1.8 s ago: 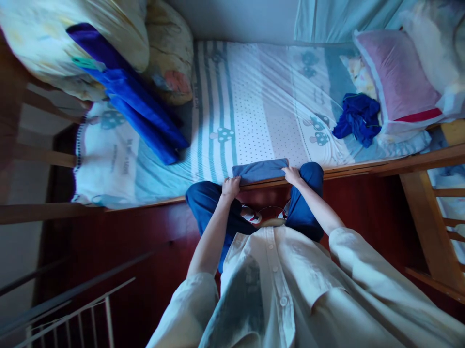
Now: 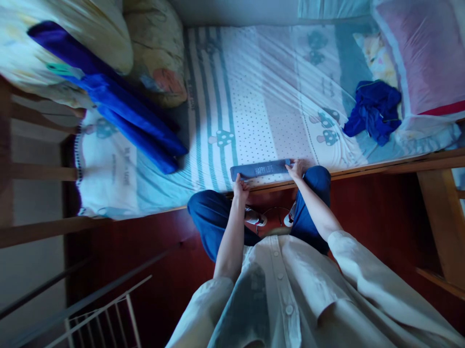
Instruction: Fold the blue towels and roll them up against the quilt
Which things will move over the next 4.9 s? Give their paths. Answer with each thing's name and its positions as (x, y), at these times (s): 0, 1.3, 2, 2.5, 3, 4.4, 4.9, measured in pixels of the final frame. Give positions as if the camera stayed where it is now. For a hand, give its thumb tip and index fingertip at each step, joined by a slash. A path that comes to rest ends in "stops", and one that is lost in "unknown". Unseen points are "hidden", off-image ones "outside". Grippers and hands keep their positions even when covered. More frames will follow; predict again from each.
gray-blue towel with lettering: (261, 169) (191, 162) (111, 145) (127, 149) (126, 146) (151, 146) (151, 146)
left hand: (238, 168)/(238, 181) (199, 168)/(182, 147) (163, 160)/(152, 156) (170, 163)/(161, 159) (170, 162)/(139, 158) (271, 176)/(269, 162) (269, 177)/(269, 163)
right hand: (287, 165)/(292, 161) (159, 158)/(170, 145) (39, 150)/(78, 133) (80, 153)/(104, 138) (101, 156)/(128, 123) (348, 147)/(350, 144) unknown

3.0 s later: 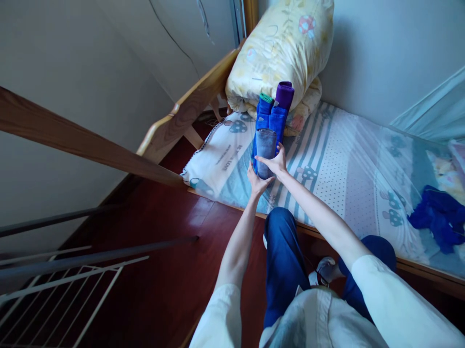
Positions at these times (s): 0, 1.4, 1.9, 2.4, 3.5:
gray-blue towel with lettering: (265, 155) (279, 160) stops
bright blue towel: (439, 217) (439, 217) (439, 217) outside outside
left hand: (272, 176)/(255, 163) (327, 225)/(328, 211) (323, 224)/(327, 211) (325, 227)/(326, 222) outside
right hand: (255, 156)/(276, 142) (416, 239)/(415, 235) unknown

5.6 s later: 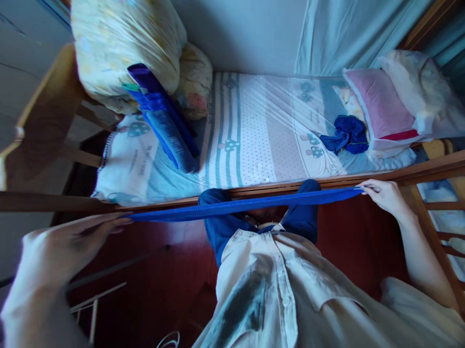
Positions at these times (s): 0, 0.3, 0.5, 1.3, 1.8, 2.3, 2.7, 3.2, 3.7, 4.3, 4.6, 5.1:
bright blue towel: (247, 205) (257, 191) (261, 157) (258, 152) (259, 156) (258, 158) (250, 152) stops
right hand: (360, 186)/(357, 188) (342, 161)/(343, 164) (342, 135)/(338, 135) (311, 165)/(307, 164) (313, 172)/(309, 171) (283, 169)/(280, 165) (243, 169)/(238, 162) (279, 163)/(276, 157) (305, 160)/(305, 154) (265, 161)/(268, 152) (245, 167)/(245, 158) (246, 167)/(246, 158)

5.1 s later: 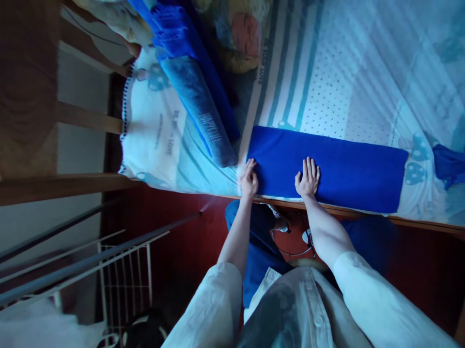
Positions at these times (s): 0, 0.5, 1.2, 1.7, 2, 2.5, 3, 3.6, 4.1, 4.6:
bright blue towel: (325, 169) (325, 169) (325, 169) (325, 169) (325, 169) (325, 169) (325, 169) (325, 169) (343, 174) (379, 214)
left hand: (253, 172)/(259, 161) (312, 171)/(319, 159) (295, 156)/(294, 142) (299, 161)/(298, 145) (299, 161)/(298, 145) (299, 161)/(297, 145) (299, 160)/(297, 144) (328, 155)/(331, 148) (331, 142)/(330, 138) (365, 135)/(365, 127)
right hand: (300, 173)/(302, 159) (296, 175)/(300, 163) (298, 174)/(301, 160) (305, 167)/(305, 154) (354, 161)/(361, 148) (385, 157)/(395, 147) (320, 204)/(314, 206) (325, 199)/(320, 204) (322, 202)/(320, 204) (356, 225)/(346, 224)

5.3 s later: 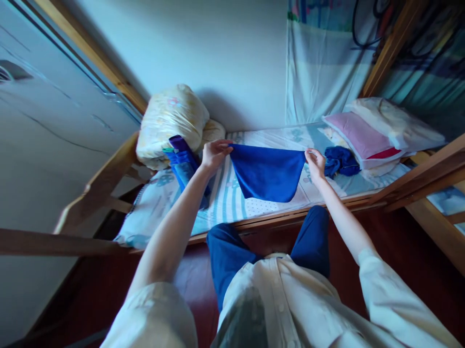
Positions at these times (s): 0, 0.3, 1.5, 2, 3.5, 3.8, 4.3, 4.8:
bright blue towel: (267, 172) (265, 175) (255, 159) (263, 192) stops
left hand: (234, 147)/(231, 143) (228, 159)/(224, 156) (224, 162)/(223, 159) (247, 218)/(243, 212) (243, 179)/(244, 180) stops
right hand: (304, 149)/(304, 149) (302, 152)/(301, 153) (286, 155)/(284, 151) (285, 209)/(285, 206) (276, 176)/(275, 175) (276, 175)/(274, 175) (277, 174)/(276, 173) (274, 172)/(274, 170)

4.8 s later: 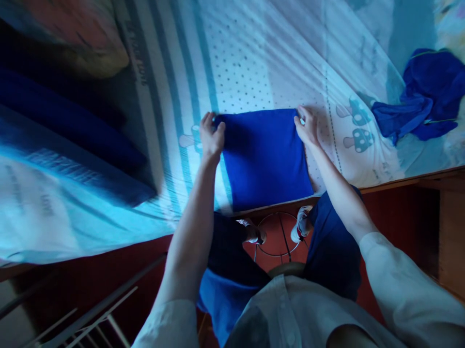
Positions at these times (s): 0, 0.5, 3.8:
right hand: (291, 115)/(290, 104) (271, 143)/(275, 122) (309, 184)/(309, 179)

